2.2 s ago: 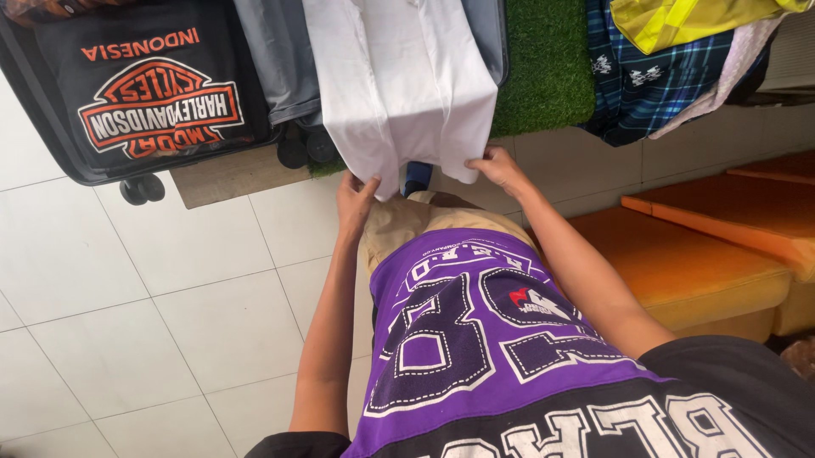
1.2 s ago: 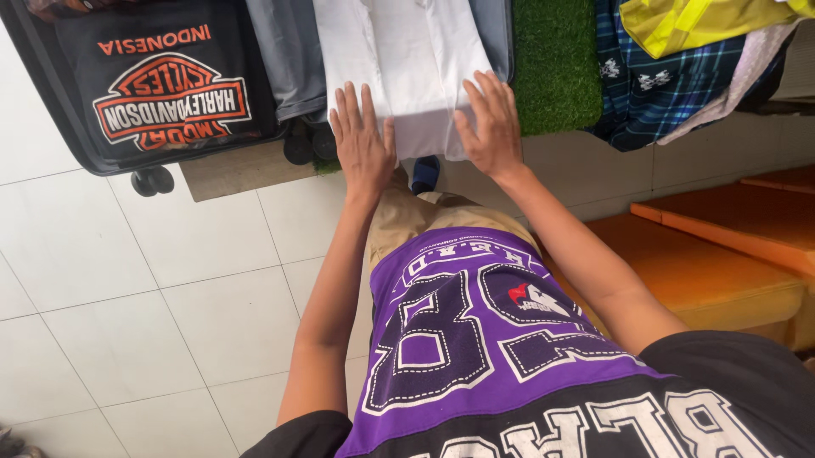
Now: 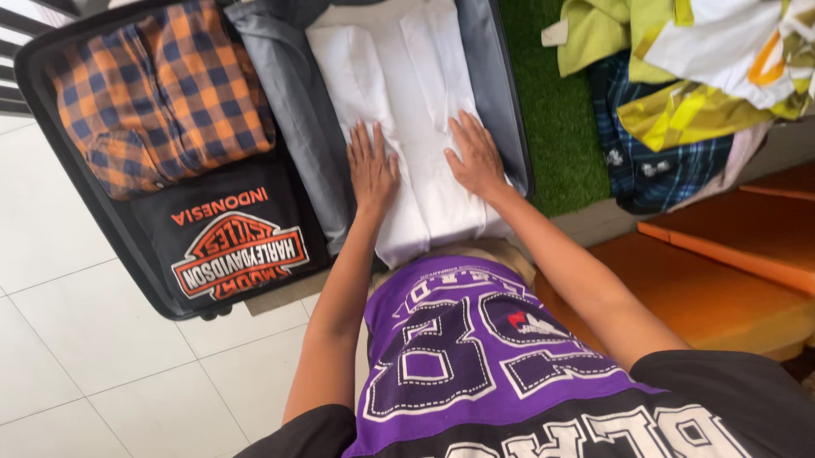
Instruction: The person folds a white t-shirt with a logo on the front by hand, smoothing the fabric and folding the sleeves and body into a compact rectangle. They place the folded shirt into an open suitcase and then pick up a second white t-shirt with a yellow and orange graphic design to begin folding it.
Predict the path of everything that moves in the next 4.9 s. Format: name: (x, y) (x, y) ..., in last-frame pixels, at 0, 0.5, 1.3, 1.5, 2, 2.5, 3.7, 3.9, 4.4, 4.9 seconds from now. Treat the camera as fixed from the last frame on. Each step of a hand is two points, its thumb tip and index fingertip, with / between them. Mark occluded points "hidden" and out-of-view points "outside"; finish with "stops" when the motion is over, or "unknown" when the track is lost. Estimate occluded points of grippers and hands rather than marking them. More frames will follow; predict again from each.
white t-shirt with Indonesia logo: (410, 125) (414, 102) (411, 105) (409, 109) (411, 122) (405, 137) (400, 141) (406, 146) (389, 126) (397, 126)
left hand: (394, 156)/(374, 123) (386, 79)/(367, 43) (395, 147)/(376, 117) (395, 144)/(373, 117) (406, 205)/(393, 182) (373, 228)/(370, 216) (385, 252)/(386, 252) (372, 250)/(368, 246) (351, 223)/(350, 198) (351, 165)/(346, 162)
right hand: (447, 152)/(454, 118) (409, 61)/(421, 13) (436, 99)/(443, 64) (440, 101)/(446, 75) (471, 194)/(471, 179) (487, 183)/(488, 169) (468, 211)/(468, 211) (481, 214)/(483, 204) (493, 179)/(468, 163) (467, 140)/(464, 139)

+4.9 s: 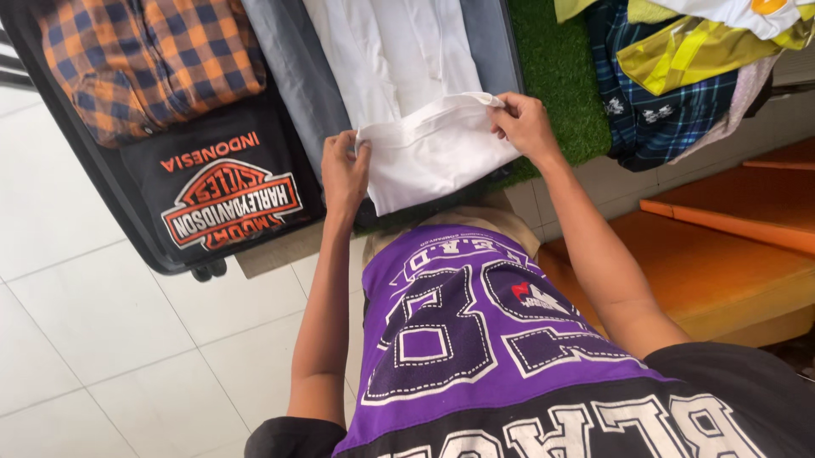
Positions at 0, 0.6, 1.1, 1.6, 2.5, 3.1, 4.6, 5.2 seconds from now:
white t-shirt with Indonesia logo: (414, 95) (402, 84) (404, 89) (400, 96) (401, 87) (400, 66) (389, 79) (388, 74)
left hand: (365, 140)/(360, 136) (371, 121)/(334, 108) (385, 166)/(350, 141) (361, 165)/(368, 162) (345, 111)/(343, 95) (380, 95)/(355, 56) (362, 195)/(363, 174) (351, 168)/(349, 159)
right hand: (490, 111)/(486, 110) (477, 94)/(486, 90) (471, 104)/(472, 99) (473, 135)/(467, 113) (466, 76)/(468, 74) (417, 80)/(425, 32) (471, 158)/(463, 139) (485, 133)/(477, 123)

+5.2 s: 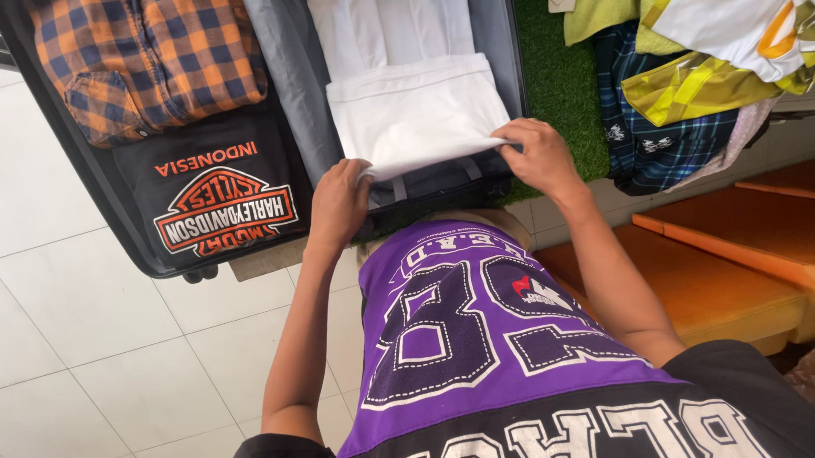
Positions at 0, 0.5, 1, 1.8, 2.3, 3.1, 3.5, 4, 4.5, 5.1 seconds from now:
white t-shirt with Indonesia logo: (410, 87) (421, 95) (421, 34) (413, 8) (406, 24) (426, 73) (437, 118) (426, 117) (396, 124) (252, 138)
left hand: (369, 178)/(367, 169) (372, 169)/(372, 158) (334, 5)/(334, 1) outside (371, 39)/(335, 10) (370, 94)/(359, 83) (371, 137)/(365, 124) (364, 144)/(360, 133) (325, 151)/(322, 137) (173, 173)/(179, 158)
right hand: (502, 148)/(495, 138) (508, 141)/(503, 132) outside unknown

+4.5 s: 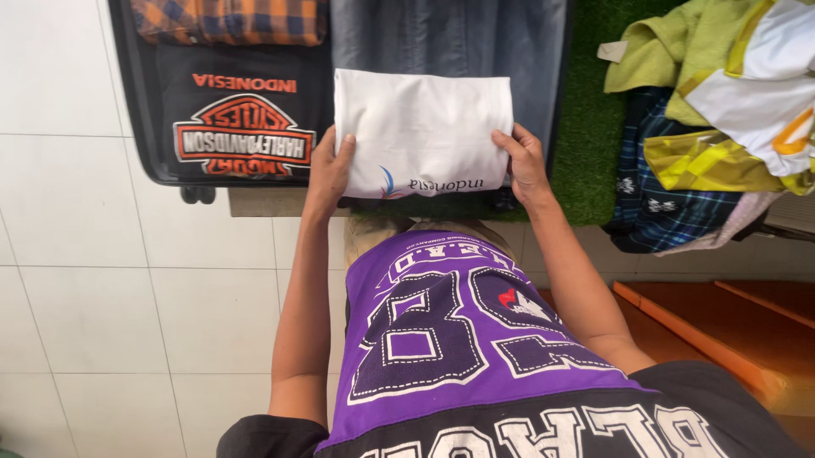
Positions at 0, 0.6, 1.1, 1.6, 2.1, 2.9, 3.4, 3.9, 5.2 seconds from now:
white t-shirt with Indonesia logo: (423, 132) (286, 105) (288, 106) (285, 109) (293, 118) (288, 114) (291, 117) (285, 116) (300, 118)
left hand: (350, 137)/(351, 123) (204, 115)/(212, 103) (209, 114)/(222, 114) (226, 113)/(181, 82) (261, 110)/(226, 77) (249, 124)/(223, 93) (253, 127)/(226, 93) (274, 92)/(243, 52) (258, 119)/(230, 89)
right hand: (496, 133)/(489, 125) (369, 99)/(364, 96) (364, 125)/(368, 122) (354, 127)/(381, 95) (328, 114)/(357, 73) (324, 136)/(341, 96) (329, 139)/(341, 99) (308, 107)/(320, 64) (345, 140)/(363, 102)

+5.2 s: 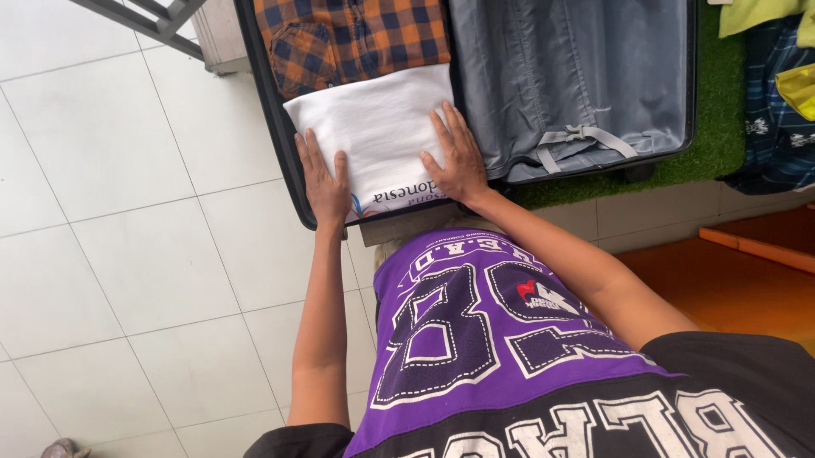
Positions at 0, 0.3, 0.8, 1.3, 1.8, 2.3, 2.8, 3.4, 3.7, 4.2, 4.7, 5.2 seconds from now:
white jersey with yellow and orange graphics: (797, 89) (797, 89) (797, 89) (797, 89) (797, 89) (797, 89) (797, 89) (797, 89) outside (683, 69) (595, 80) (559, 116)
left hand: (340, 153)/(308, 131) (361, 152)/(324, 130) (528, 158)/(516, 120) (527, 153)/(510, 130) (526, 149)/(512, 129) (522, 149)/(511, 130) (660, 116)/(657, 89) (809, 98)/(799, 76) outside/(796, 74) (763, 23)/(769, 22) (638, 84)/(647, 64) (519, 106)/(527, 91)
right hand: (424, 154)/(436, 112) (475, 155)/(482, 123) (557, 154)/(562, 137) (558, 153)/(560, 153) (562, 149)/(565, 151) (560, 147)/(559, 147) (715, 92)/(717, 81) outside outside (793, 103)/(783, 91) (698, 105)/(699, 56) (635, 101)/(619, 108)

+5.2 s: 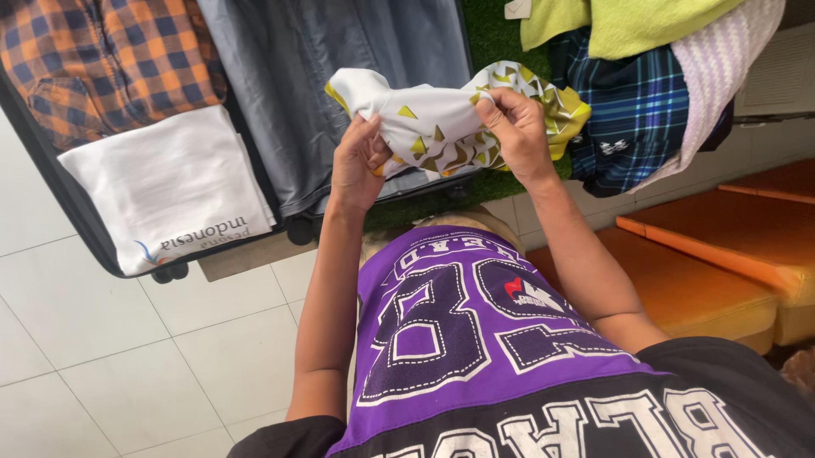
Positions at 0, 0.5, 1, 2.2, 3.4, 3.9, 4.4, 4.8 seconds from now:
white jersey with yellow and orange graphics: (452, 121) (468, 126) (456, 140) (582, 166) (591, 133) (444, 133) (399, 74) (387, 24)
left hand: (373, 118)/(385, 101) (371, 145)/(384, 109) (431, 206)/(434, 160) (463, 143)/(470, 120) (453, 153)/(450, 133) (201, 136)/(233, 148) outside/(248, 9) outside
right hand: (479, 106)/(471, 114) (445, 152)/(440, 146) (467, 123)/(430, 145) (659, 146)/(636, 115) (732, 115)/(704, 70) (683, 67)/(648, 45) outside outside

